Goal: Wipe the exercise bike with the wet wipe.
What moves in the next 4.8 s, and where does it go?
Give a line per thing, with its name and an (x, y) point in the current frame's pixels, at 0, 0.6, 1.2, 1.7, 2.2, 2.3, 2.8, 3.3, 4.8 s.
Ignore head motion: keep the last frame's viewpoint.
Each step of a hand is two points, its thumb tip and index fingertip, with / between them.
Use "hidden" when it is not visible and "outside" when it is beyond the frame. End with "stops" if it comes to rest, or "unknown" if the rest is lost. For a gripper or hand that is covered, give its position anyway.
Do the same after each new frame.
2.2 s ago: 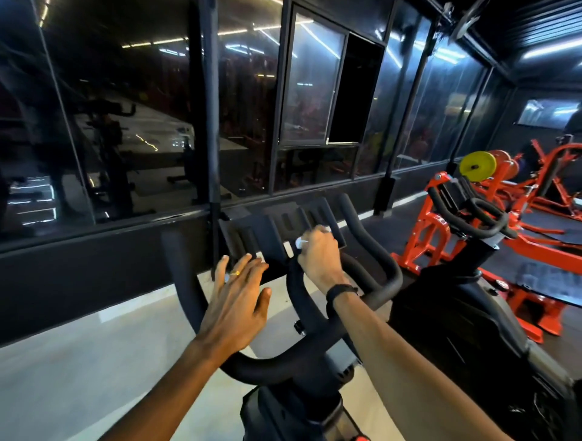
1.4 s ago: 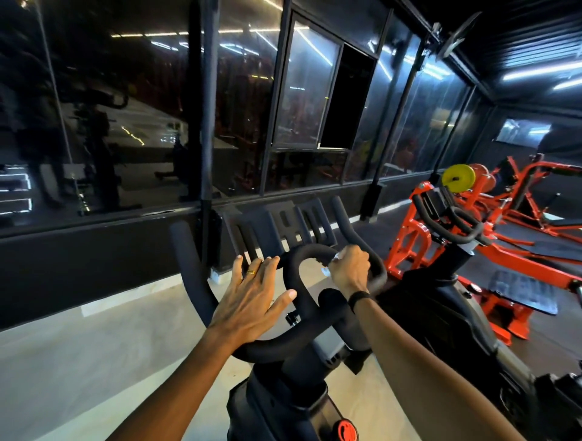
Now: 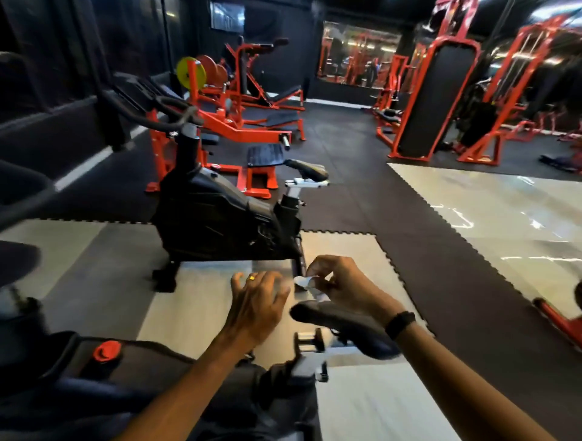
white wet wipe: (308, 285) (328, 289) (279, 315) (292, 316) (323, 309) (330, 308) (366, 303) (356, 280) (394, 303)
left hand: (285, 282)/(281, 282) (297, 314)/(290, 296) (306, 310)/(281, 308) (305, 323)/(299, 308) (325, 331)/(303, 311) (333, 335)/(311, 314) (360, 349)/(342, 328) (359, 353)/(348, 337) (387, 347)/(363, 343)
right hand: (306, 283)/(310, 282) (333, 286)/(328, 285) (284, 305)/(278, 312) (304, 313)/(298, 316) (332, 299)/(327, 305) (338, 297)/(335, 305) (363, 291)/(367, 300) (343, 281)/(354, 284) (386, 295)/(393, 301)

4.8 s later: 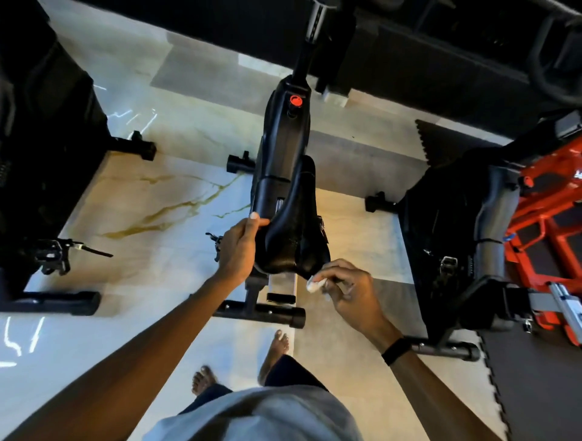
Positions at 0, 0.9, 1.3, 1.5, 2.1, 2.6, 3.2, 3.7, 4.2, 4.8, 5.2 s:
white wet wipe: (316, 286) (297, 268) (312, 179) (292, 171) (278, 304) (300, 179) (296, 254) (313, 174) (277, 223) (267, 299) (289, 176)
left hand: (254, 214)/(270, 223) (243, 213)/(266, 224) (242, 214)/(265, 225) (242, 215)/(266, 225) (240, 213)/(267, 223) (242, 216)/(267, 225) (247, 213)/(270, 224) (244, 215)/(267, 225) (237, 221)/(265, 227) (225, 213)/(240, 216) (208, 218)/(214, 219)
right hand: (327, 280)/(316, 277) (311, 281)/(295, 274) (327, 180)/(317, 173) (312, 180)/(298, 173) (294, 288)/(281, 287) (316, 191)/(304, 180) (313, 268)/(295, 252) (326, 173)/(317, 169) (294, 234)/(279, 220) (277, 290)/(268, 291) (306, 189)/(296, 183)

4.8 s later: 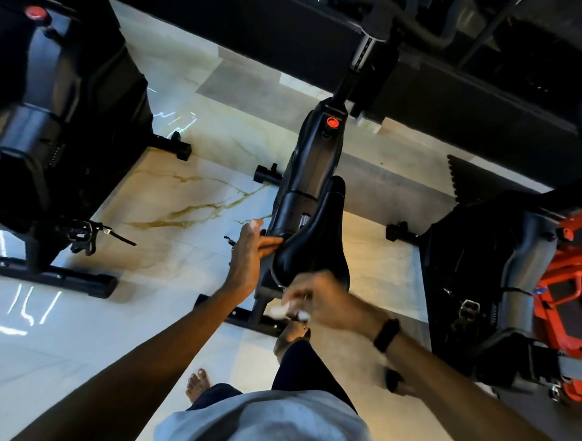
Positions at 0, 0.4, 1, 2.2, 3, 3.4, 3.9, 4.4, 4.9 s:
white wet wipe: (282, 311) (320, 192) (281, 249) (278, 246) (336, 314) (337, 245) (308, 273) (275, 232) (277, 271)
left hand: (254, 219)/(267, 223) (238, 220)/(242, 223) (237, 209)/(245, 215) (232, 208)/(261, 226) (267, 221)/(281, 242) (267, 220)/(281, 240) (257, 214)/(278, 239) (245, 211)/(272, 237) (248, 220)/(270, 236)
right hand: (293, 303)/(284, 303) (335, 207)/(326, 199) (295, 263)/(281, 249) (292, 255)/(284, 249) (348, 310)/(339, 306) (346, 248)/(343, 246) (312, 282)/(312, 276) (282, 246)/(276, 231) (299, 286)/(280, 277)

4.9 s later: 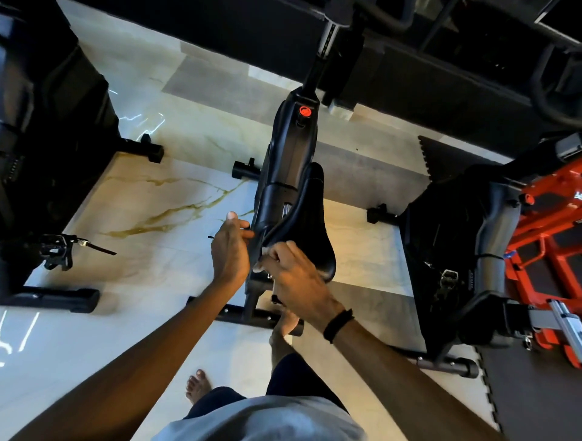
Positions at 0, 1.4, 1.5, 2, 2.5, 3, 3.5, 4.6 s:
white wet wipe: (263, 259) outside outside outside outside outside (571, 52) (541, 85)
left hand: (229, 212)/(252, 227) outside outside outside outside outside (543, 59)/(543, 53) (533, 77)/(534, 80)
right hand: (287, 271)/(266, 265) outside outside outside outside outside (575, 55)/(575, 48) (548, 90)/(541, 85)

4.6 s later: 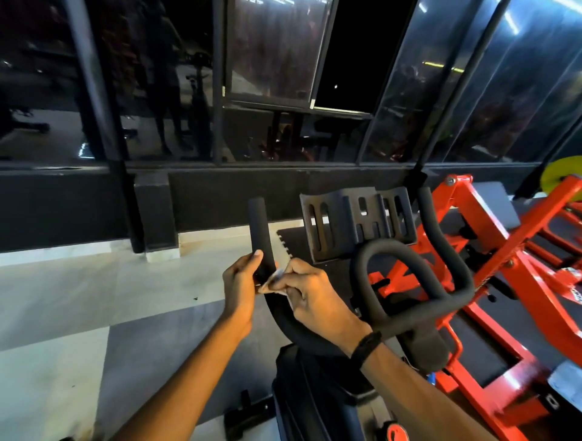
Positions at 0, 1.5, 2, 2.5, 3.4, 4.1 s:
white wet wipe: (272, 285) (302, 314) (271, 216) (317, 252) (402, 318) (405, 329)
left hand: (263, 258)/(269, 261) (269, 264)/(269, 255) (238, 264)/(247, 267) (266, 250)/(268, 248) (344, 265)/(353, 284) (377, 285)/(374, 288)
right hand: (291, 288)/(271, 287) (315, 323)/(309, 332) (279, 222)/(267, 211) (285, 316)/(271, 303) (399, 339)/(392, 317) (415, 351)/(407, 328)

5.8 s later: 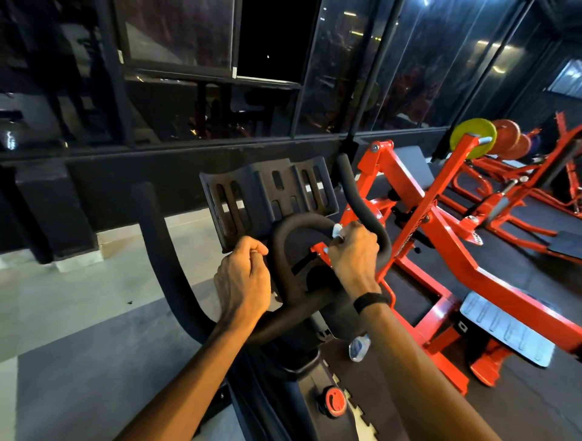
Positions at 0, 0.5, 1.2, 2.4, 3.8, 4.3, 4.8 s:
white wet wipe: (337, 232) (283, 264) (318, 215) (378, 260) (361, 194) (386, 229) (371, 261)
left hand: (250, 252)/(265, 252) (249, 253)/(264, 251) (248, 248)/(261, 247) (323, 242)/(326, 220) (352, 246)/(331, 223) stops
right hand: (334, 239)/(336, 236) (297, 269)/(289, 266) (323, 220)/(317, 217) (382, 260)/(376, 257) (362, 194)/(362, 195) (394, 237)/(382, 229) (373, 266)/(370, 259)

